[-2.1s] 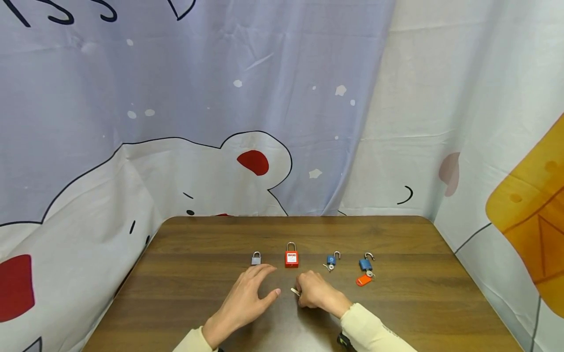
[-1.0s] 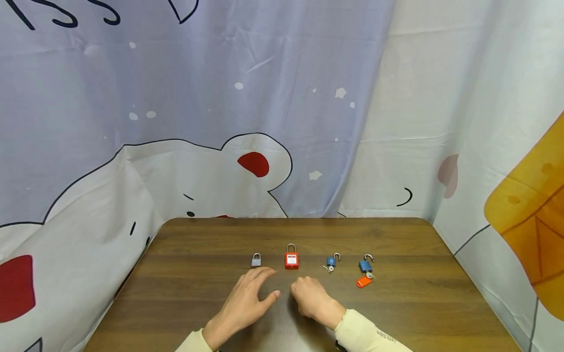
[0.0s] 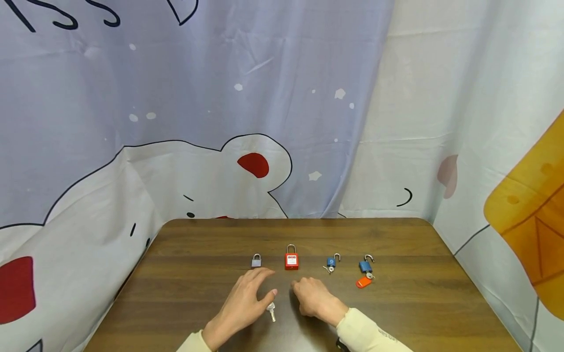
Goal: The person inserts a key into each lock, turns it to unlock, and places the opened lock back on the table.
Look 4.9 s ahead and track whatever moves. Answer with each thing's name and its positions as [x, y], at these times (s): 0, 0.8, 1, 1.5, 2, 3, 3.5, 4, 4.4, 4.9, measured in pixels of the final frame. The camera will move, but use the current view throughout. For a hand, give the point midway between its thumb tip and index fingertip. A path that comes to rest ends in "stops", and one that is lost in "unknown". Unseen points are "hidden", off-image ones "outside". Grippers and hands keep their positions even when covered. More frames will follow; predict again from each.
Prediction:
single silver key: [271, 311] [271, 311] [269, 305] [268, 305] [266, 306] [278, 300] [280, 299] [289, 284] [300, 271] [312, 254]
left hand: [273, 279] [268, 276] [266, 276] [262, 273] [260, 272] [261, 273] [261, 274] [262, 273] [267, 272] [280, 267]
right hand: [299, 296] [273, 298] [270, 303] [272, 303] [266, 303] [276, 300] [278, 298] [288, 283] [298, 270] [310, 249]

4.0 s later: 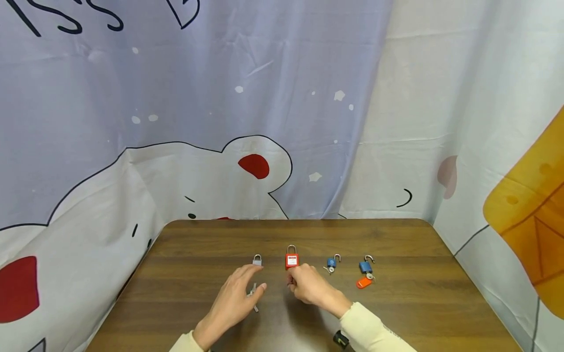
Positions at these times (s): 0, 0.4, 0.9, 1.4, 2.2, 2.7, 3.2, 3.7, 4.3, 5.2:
single silver key: [289, 284] [300, 271] [312, 254] [317, 242] [313, 240] [309, 243] [311, 249] [315, 256] [315, 259] [329, 246]
left hand: [263, 273] [267, 271] [280, 267] [294, 253] [305, 244] [304, 247] [301, 251] [304, 256] [306, 257] [294, 240]
right hand: [289, 283] [298, 270] [310, 249] [315, 237] [313, 236] [311, 236] [319, 241] [317, 257] [318, 262] [331, 253]

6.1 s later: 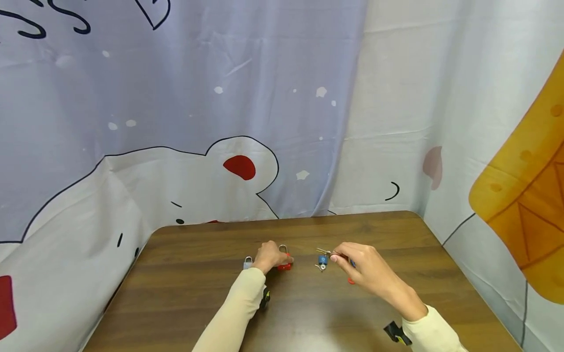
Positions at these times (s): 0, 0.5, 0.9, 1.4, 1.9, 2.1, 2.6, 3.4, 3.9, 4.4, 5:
red padlock: [285, 261] [284, 262] [282, 262] [277, 259] [278, 241] [277, 236] [269, 232] hidden hidden hidden hidden
single silver key: [325, 251] [326, 252] [326, 252] [326, 248] [328, 239] [326, 239] [314, 242] [303, 246] [303, 249] [303, 253] [309, 256]
left hand: [282, 256] [282, 256] [281, 258] [279, 251] [280, 233] [282, 227] [281, 222] [278, 225] [278, 230] [279, 235] [289, 242]
right hand: [328, 258] [330, 259] [330, 260] [329, 255] [330, 247] [328, 247] [318, 254] [307, 258] [306, 260] [305, 262] [307, 265]

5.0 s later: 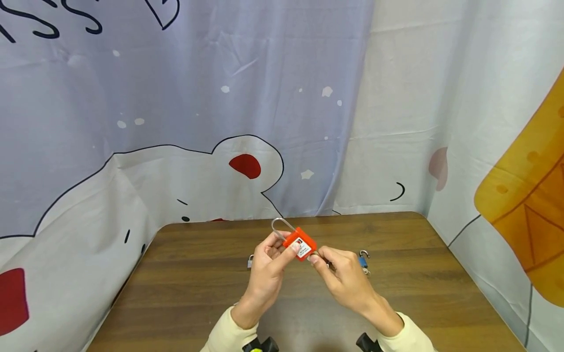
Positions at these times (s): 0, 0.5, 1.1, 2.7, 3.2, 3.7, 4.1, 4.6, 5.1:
red padlock: [299, 242] [300, 245] [297, 253] [308, 280] [304, 281] [302, 281] [299, 267] [299, 257] [299, 251]
single silver key: [314, 254] [315, 260] [310, 271] [308, 298] [304, 295] [304, 297] [299, 286] [299, 274] [298, 265]
left hand: [294, 240] [295, 240] [297, 249] [308, 274] [307, 273] [306, 272] [299, 262] [296, 253] [296, 247]

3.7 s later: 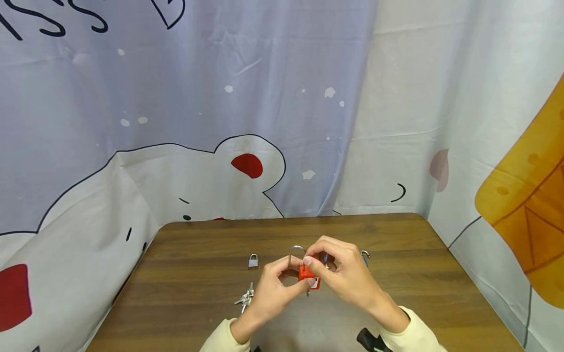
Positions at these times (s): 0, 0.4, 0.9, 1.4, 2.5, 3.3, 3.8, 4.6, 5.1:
red padlock: [308, 275] [303, 264] [302, 254] [301, 249] [297, 255] stops
single silver key: [308, 292] [303, 283] [302, 273] [299, 265] stops
left hand: [308, 271] [301, 260] [298, 252] [297, 246] [293, 253] [283, 248] [288, 250] [273, 257] [248, 257]
right hand: [303, 257] [315, 246] [315, 266] [317, 285] [320, 304] [321, 300] [318, 286] [305, 261] [276, 260]

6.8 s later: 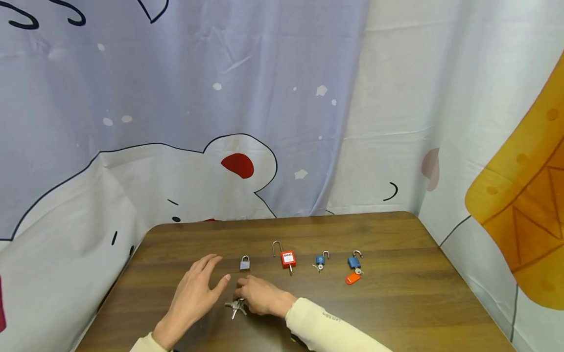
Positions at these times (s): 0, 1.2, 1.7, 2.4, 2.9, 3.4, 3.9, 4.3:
bunch of silver keys: [236, 306] [238, 305] [242, 303] [265, 272] [288, 255] [303, 248] [308, 254] [306, 265]
left hand: [225, 265] [223, 267] [223, 268] [229, 265] [245, 258] [270, 242] [290, 241] [301, 245]
right hand: [240, 298] [242, 295] [246, 290] [263, 261] [287, 243] [302, 235] [308, 243] [306, 252]

